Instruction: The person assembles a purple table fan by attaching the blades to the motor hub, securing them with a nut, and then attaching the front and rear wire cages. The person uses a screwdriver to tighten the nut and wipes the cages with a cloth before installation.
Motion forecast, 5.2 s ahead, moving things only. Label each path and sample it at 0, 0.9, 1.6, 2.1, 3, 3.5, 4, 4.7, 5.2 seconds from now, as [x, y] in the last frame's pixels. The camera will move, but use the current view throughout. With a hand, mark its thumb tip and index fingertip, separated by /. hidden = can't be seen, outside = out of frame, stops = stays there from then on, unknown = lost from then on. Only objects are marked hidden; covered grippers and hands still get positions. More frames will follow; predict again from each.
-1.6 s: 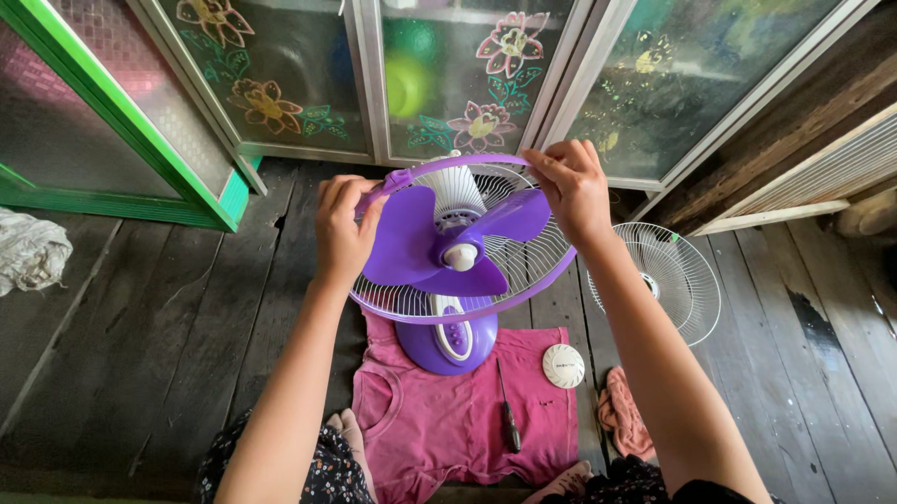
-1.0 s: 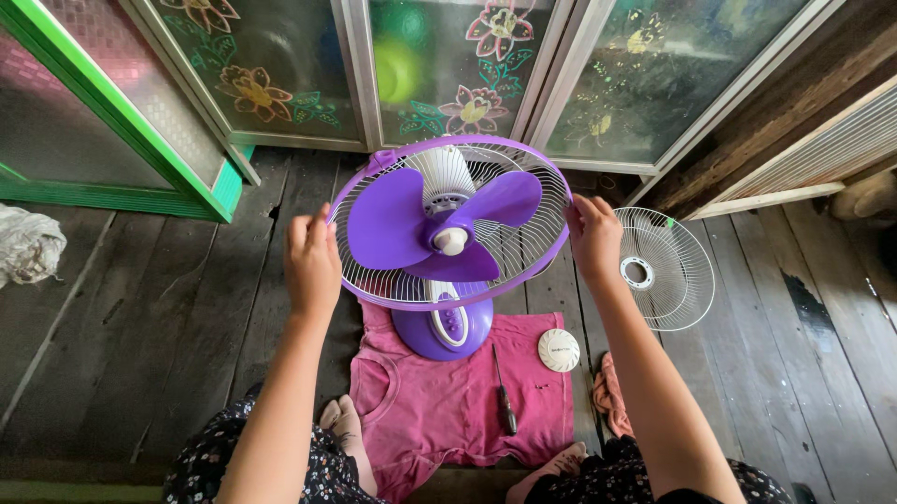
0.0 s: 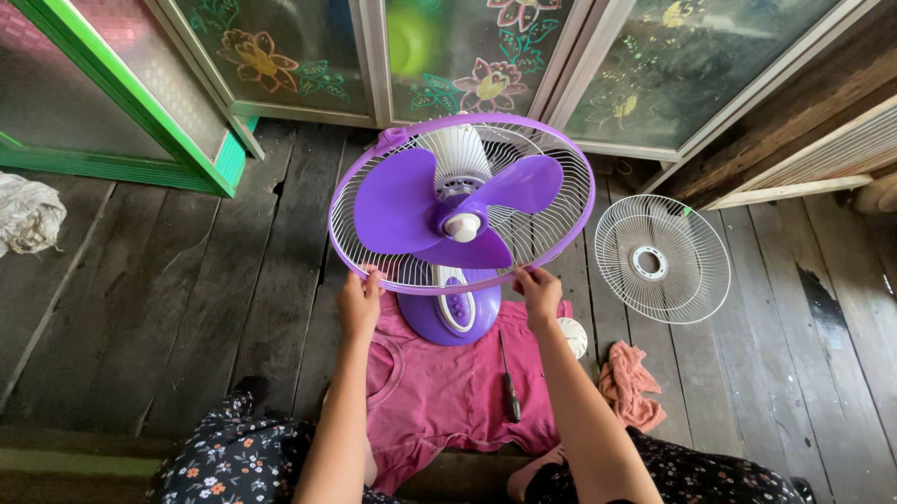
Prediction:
left hand: [376, 272]/[373, 268] [379, 272]/[372, 266] [402, 286]/[390, 277] [416, 287]/[398, 273] [404, 281]/[394, 273] [394, 276]/[388, 270] [332, 225]/[326, 216] [384, 176]/[387, 155] [399, 169]/[398, 147]
right hand: [518, 268]/[517, 266] [470, 284]/[469, 281] [468, 286]/[467, 284] [467, 286]/[467, 284] [475, 285]/[475, 283] [511, 275]/[508, 274] [585, 210]/[582, 210] [555, 136]/[551, 120] [527, 129]/[521, 101]

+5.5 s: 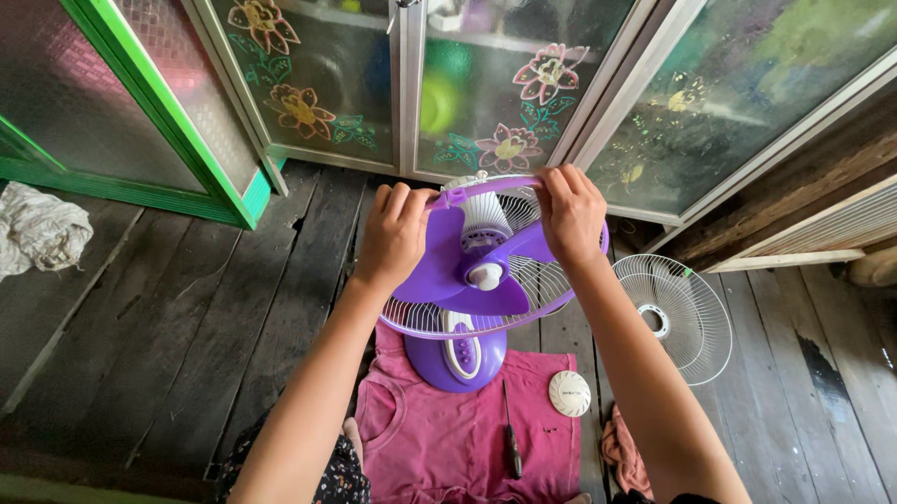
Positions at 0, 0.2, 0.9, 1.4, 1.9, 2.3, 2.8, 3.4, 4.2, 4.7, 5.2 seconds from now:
left hand: [427, 211]/[432, 196] [432, 212]/[430, 196] [431, 197]/[421, 196] [435, 201]/[427, 197] [437, 206]/[427, 193] [450, 203]/[433, 188] [449, 201]/[434, 192] [445, 200]/[435, 188] [442, 209]/[428, 197] [455, 206]/[434, 192] [416, 204]/[414, 198]
right hand: [532, 181]/[536, 175] [530, 179]/[539, 180] [522, 183]/[533, 177] [457, 203]/[474, 172] [462, 199]/[468, 179] [463, 198]/[467, 179] [458, 197]/[465, 179] [458, 195]/[464, 183] [469, 193]/[470, 186] [468, 191]/[473, 181] [542, 185]/[537, 172]

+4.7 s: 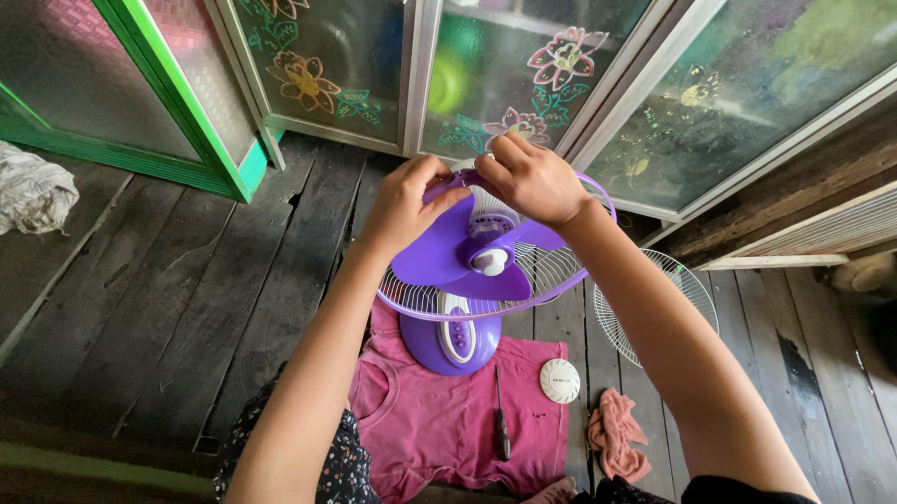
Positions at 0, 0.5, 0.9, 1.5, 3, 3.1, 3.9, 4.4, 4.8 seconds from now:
round white wire front fan grille: [669, 300] [669, 300] [669, 300] [669, 300] [669, 300] [670, 300] [650, 349] [552, 435] [519, 454]
left hand: [466, 192]/[445, 177] [426, 188]/[423, 182] [399, 202]/[394, 191] [364, 250]/[351, 249] [442, 421]/[437, 413] [438, 424]/[434, 417] [473, 416]/[474, 403] [468, 417]/[439, 382] [422, 424]/[431, 403]
right hand: [480, 177]/[486, 167] [556, 175]/[554, 161] [590, 196]/[593, 176] [589, 257]/[599, 256] [646, 358]/[641, 359] [650, 355]/[642, 356] [722, 378]/[710, 380] [635, 399]/[628, 409] [598, 412]/[588, 401]

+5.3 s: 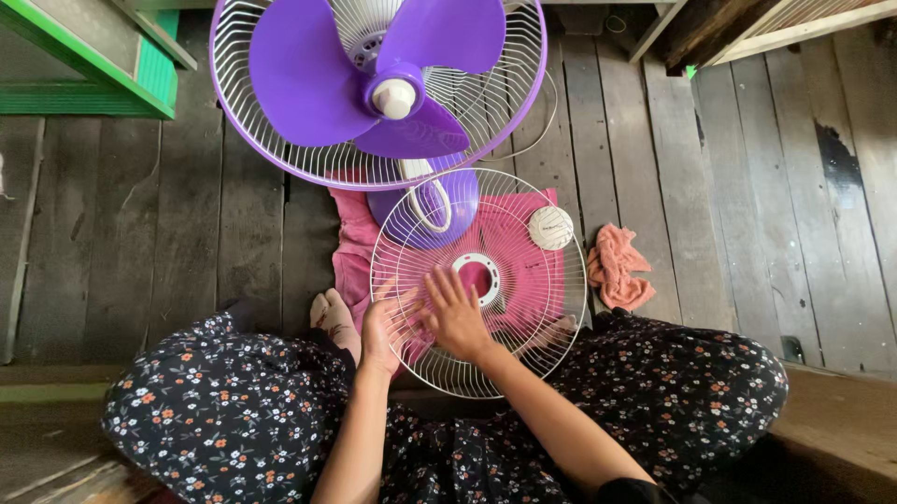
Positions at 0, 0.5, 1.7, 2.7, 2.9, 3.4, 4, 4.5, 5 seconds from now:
round white wire front fan grille: [476, 283] [473, 287] [475, 275] [473, 278] [472, 273] [476, 270] [492, 281] [450, 250] [447, 254]
salmon-orange wiping cloth: [618, 267] [618, 267] [617, 244] [413, 271] [411, 317] [508, 210] [417, 231] [487, 285] [472, 203]
left hand: [391, 299]/[394, 276] [398, 298]/[397, 278] [405, 290]/[404, 272] [384, 277]/[393, 261] [370, 279]/[388, 262] [371, 283]/[386, 265] [369, 288]/[392, 271] [328, 290]/[351, 267] [326, 292]/[348, 268]
right hand: [421, 311]/[425, 272] [455, 291]/[435, 292] [628, 235]/[631, 246] [419, 327]/[411, 306] [426, 373]/[413, 334] [486, 217]/[493, 207] [411, 263]/[407, 232] [476, 310]/[473, 298] [474, 203]/[466, 190]

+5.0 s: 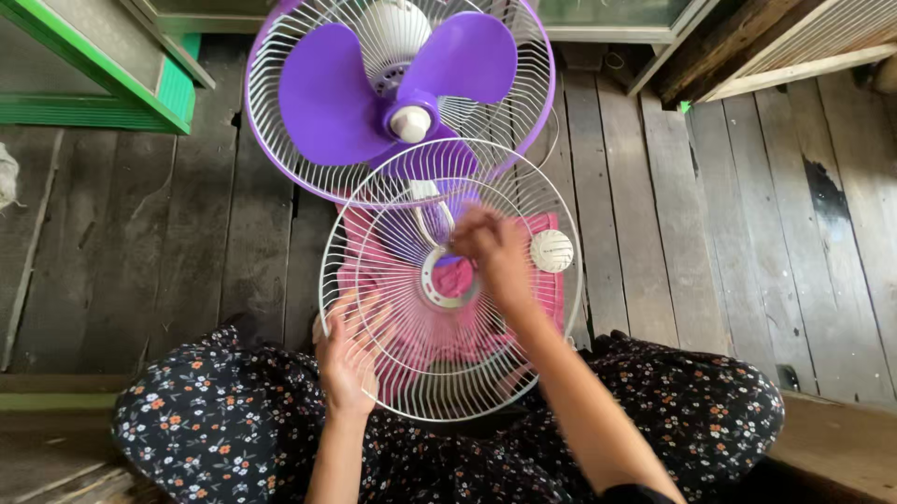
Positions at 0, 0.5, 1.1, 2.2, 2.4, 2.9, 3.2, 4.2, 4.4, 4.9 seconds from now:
round white wire front fan grille: [450, 277] [472, 290] [468, 277] [449, 282] [450, 279] [460, 283] [472, 303] [440, 280] [465, 285] [451, 272]
salmon-orange wiping cloth: [474, 228] [407, 300] [504, 206] [408, 361] [436, 307] [445, 290] [459, 307] [415, 342] [404, 287] [495, 300]
left hand: [332, 315]/[353, 291] [367, 317]/[381, 295] [355, 315]/[369, 293] [362, 309]/[367, 288] [355, 309]/[360, 288] [343, 310]/[358, 292] [357, 310]/[373, 292] [328, 312]/[341, 285] [358, 314]/[369, 288] [344, 316]/[350, 288]
right hand: [476, 228]/[468, 215] [398, 320]/[397, 290] [489, 214]/[493, 185] [408, 361]/[397, 356] [454, 298]/[452, 272] [446, 307]/[441, 281] [469, 318]/[459, 300] [427, 361]/[413, 342] [405, 293]/[400, 277] [498, 291]/[498, 290]

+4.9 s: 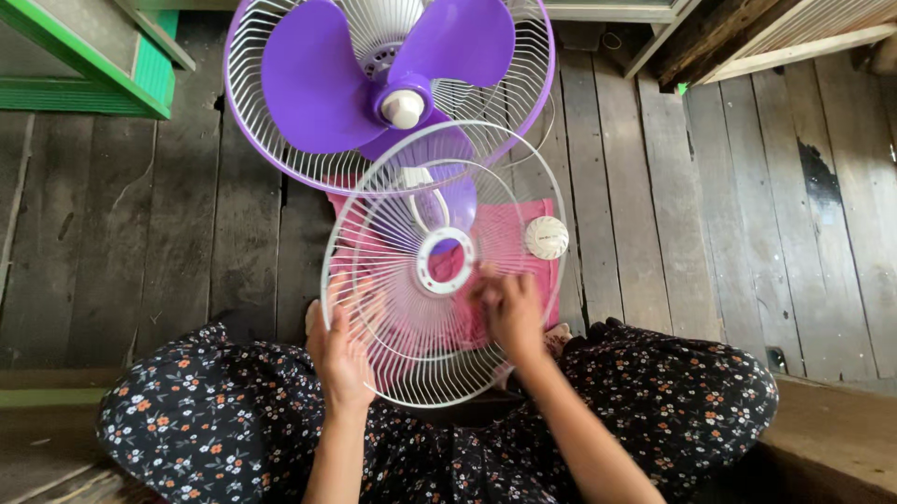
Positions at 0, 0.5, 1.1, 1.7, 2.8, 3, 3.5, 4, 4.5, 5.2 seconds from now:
round white wire front fan grille: [446, 262] [474, 261] [478, 269] [474, 264] [466, 254] [470, 253] [473, 260] [448, 261] [433, 254] [441, 265]
salmon-orange wiping cloth: [489, 291] [382, 273] [452, 185] [400, 217] [366, 267] [383, 259] [380, 251] [494, 167] [426, 330] [496, 282]
left hand: [335, 306]/[342, 276] [349, 304]/[360, 277] [363, 307]/[369, 279] [342, 303]/[351, 277] [337, 299]/[344, 263] [338, 303]/[344, 267] [340, 303]/[350, 269] [321, 311]/[333, 277] [327, 304]/[331, 271] [345, 301]/[343, 273]
right hand: [492, 282]/[492, 281] [380, 278]/[372, 280] [450, 215]/[440, 179] [405, 224]/[403, 221] [358, 335]/[351, 296] [398, 287]/[384, 257] [402, 281]/[390, 263] [488, 201]/[497, 176] [409, 370]/[397, 342] [517, 275]/[508, 249]

